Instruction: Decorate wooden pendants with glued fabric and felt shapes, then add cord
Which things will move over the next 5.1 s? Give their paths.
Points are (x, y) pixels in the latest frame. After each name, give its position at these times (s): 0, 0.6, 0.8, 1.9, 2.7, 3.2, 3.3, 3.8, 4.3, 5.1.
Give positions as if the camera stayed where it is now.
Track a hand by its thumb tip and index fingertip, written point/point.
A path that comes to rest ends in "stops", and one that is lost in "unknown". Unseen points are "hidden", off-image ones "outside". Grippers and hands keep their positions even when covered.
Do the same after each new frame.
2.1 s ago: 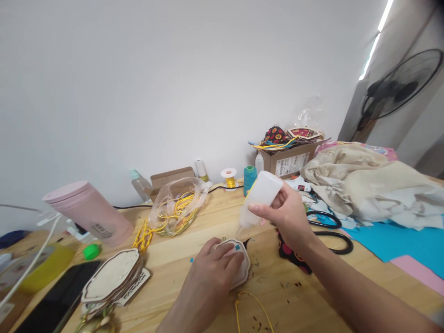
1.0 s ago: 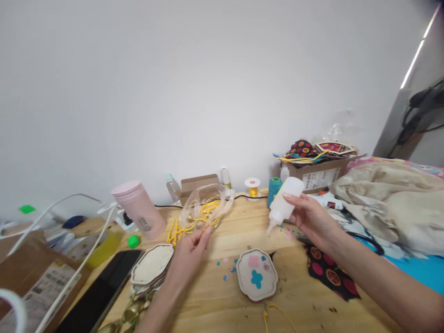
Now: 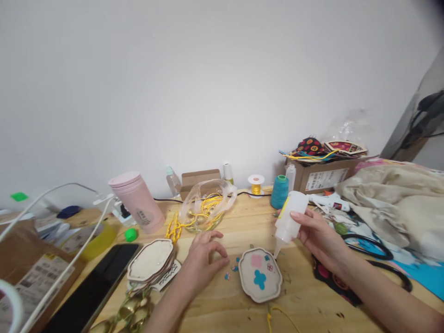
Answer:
small blue fabric cutout: (237, 260) (237, 260) (238, 257) hidden hidden hidden hidden hidden hidden (245, 252)
left hand: (227, 257)/(226, 261) (225, 248)/(227, 252) (236, 255)/(240, 259) (236, 243)/(235, 248) (263, 261)/(264, 258) (222, 254)/(220, 260) (223, 254)/(222, 260) (221, 256)/(221, 258) (224, 258)/(222, 260) (243, 252)/(246, 255)
right hand: (289, 212)/(288, 206) (288, 214)/(286, 205) (288, 214)/(286, 205) (288, 216)/(288, 201) (290, 217)/(292, 197) (284, 225)/(285, 202) (285, 224)/(286, 200) stops

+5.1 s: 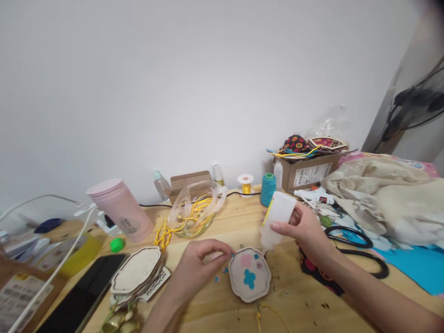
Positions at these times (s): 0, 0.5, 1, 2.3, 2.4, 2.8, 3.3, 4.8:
white plastic glue bottle: (277, 220) (277, 220) (273, 233) (272, 249) (270, 248) (269, 248) (269, 250) (289, 211)
small blue fabric cutout: (232, 254) (239, 268) hidden hidden hidden hidden hidden hidden
left hand: (230, 254)/(233, 257) (236, 262)/(240, 265) (236, 268)/(239, 267) (244, 297)/(256, 294) (244, 297)/(257, 291) (243, 297)/(257, 286) (244, 299)/(258, 289) (256, 270)/(261, 270)
right hand: (271, 223)/(272, 199) (271, 223)/(272, 199) (268, 247)/(265, 213) (265, 268)/(262, 235) (265, 268)/(262, 234) (265, 266)/(263, 233) (265, 266)/(263, 235) (283, 218)/(286, 194)

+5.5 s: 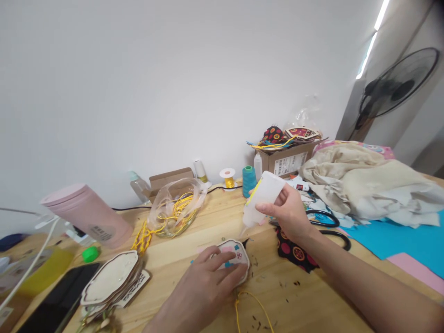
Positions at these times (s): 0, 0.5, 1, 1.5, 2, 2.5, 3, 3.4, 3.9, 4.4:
white plastic glue bottle: (262, 199) (260, 198) (256, 201) (254, 209) (253, 209) (251, 211) (252, 215) (251, 218) (225, 231) (213, 238)
left hand: (231, 278)/(247, 268) (230, 302)/(244, 268) (212, 268)/(219, 244) (166, 237)/(166, 254) (180, 253)/(187, 248) (176, 243)/(167, 269) (184, 263)/(189, 265) (187, 263)/(190, 267) (186, 263)/(187, 267) (209, 300)/(213, 304)
right hand: (256, 205)/(261, 181) (256, 200)/(259, 185) (257, 196)/(255, 192) (255, 199)/(249, 193) (253, 202)/(248, 196) (252, 203)/(247, 196) (252, 206)/(246, 200) (251, 207)/(245, 201) (218, 248)/(223, 217) (203, 251)/(210, 225)

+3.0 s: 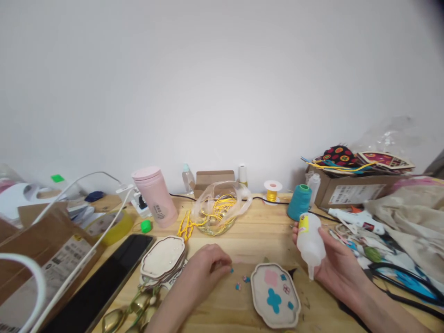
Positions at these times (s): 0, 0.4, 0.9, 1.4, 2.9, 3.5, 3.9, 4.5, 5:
white plastic glue bottle: (310, 240) (308, 243) (288, 251) (271, 254) (302, 222) (302, 222) (303, 224) (304, 223) (306, 221)
small blue fabric cutout: (232, 269) hidden hidden hidden hidden hidden (261, 274) stops
left hand: (228, 266)/(232, 270) (229, 266)/(231, 271) (230, 266)/(230, 271) (250, 317)/(256, 325) (253, 272)/(258, 276) (252, 269)/(255, 257) (254, 275)/(259, 268) (259, 305)/(262, 277) (225, 254)/(225, 243)
right hand: (311, 230)/(302, 220) (311, 231)/(300, 222) (280, 267)/(284, 234) (260, 264)/(266, 237) (298, 220)/(302, 211) (297, 222)/(301, 206) (299, 222)/(304, 209) (300, 222)/(305, 212) (306, 217)/(306, 212)

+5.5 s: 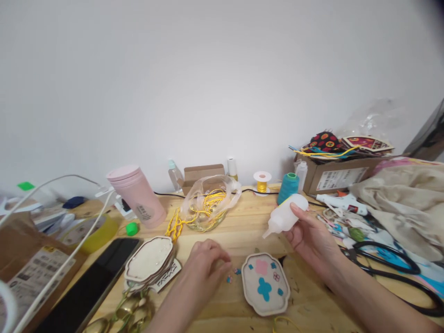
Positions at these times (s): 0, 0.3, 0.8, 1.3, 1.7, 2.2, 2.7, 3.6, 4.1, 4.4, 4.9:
white plastic glue bottle: (287, 215) (286, 215) (284, 218) (269, 248) (267, 249) (264, 250) (268, 246) (287, 217) stops
left hand: (231, 259)/(232, 269) (235, 264)/(233, 271) (230, 258)/(229, 268) (247, 316)/(251, 324) (246, 314)/(251, 322) (247, 316)/(251, 324) (238, 301)/(241, 311) (247, 269)/(251, 275) (248, 268)/(250, 274) (247, 269)/(250, 265) (214, 265)/(227, 270)
right hand: (288, 206)/(289, 203) (288, 207)/(288, 204) (282, 214)/(281, 207) (260, 268)/(260, 233) (257, 267)/(257, 233) (256, 271)/(256, 236) (258, 262)/(262, 230) (279, 219)/(285, 202) (280, 220)/(286, 201) stops

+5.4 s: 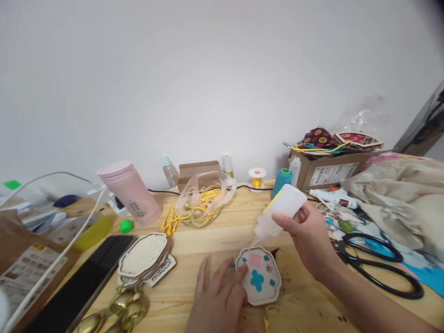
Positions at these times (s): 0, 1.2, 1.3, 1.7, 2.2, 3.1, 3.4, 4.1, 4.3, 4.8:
white plastic glue bottle: (280, 212) (286, 214) (295, 211) (292, 213) (284, 219) (281, 221) (281, 222) (282, 222) (282, 222) (263, 246)
left hand: (249, 330)/(246, 294) (147, 259)/(134, 308) (166, 254)/(157, 269) (205, 229)/(199, 248) (220, 246)/(221, 249) (215, 247)/(212, 258) (228, 261)/(232, 263) (226, 259)/(225, 264) (223, 254)/(224, 260) (240, 321)/(238, 330)
right hand: (273, 213)/(278, 196) (294, 195)/(279, 195) (299, 192)/(280, 192) (297, 199)/(280, 193) (287, 205)/(274, 200) (284, 208)/(273, 203) (283, 210)/(272, 203) (283, 209)/(272, 204) (283, 209)/(272, 204) (256, 268)/(257, 234)

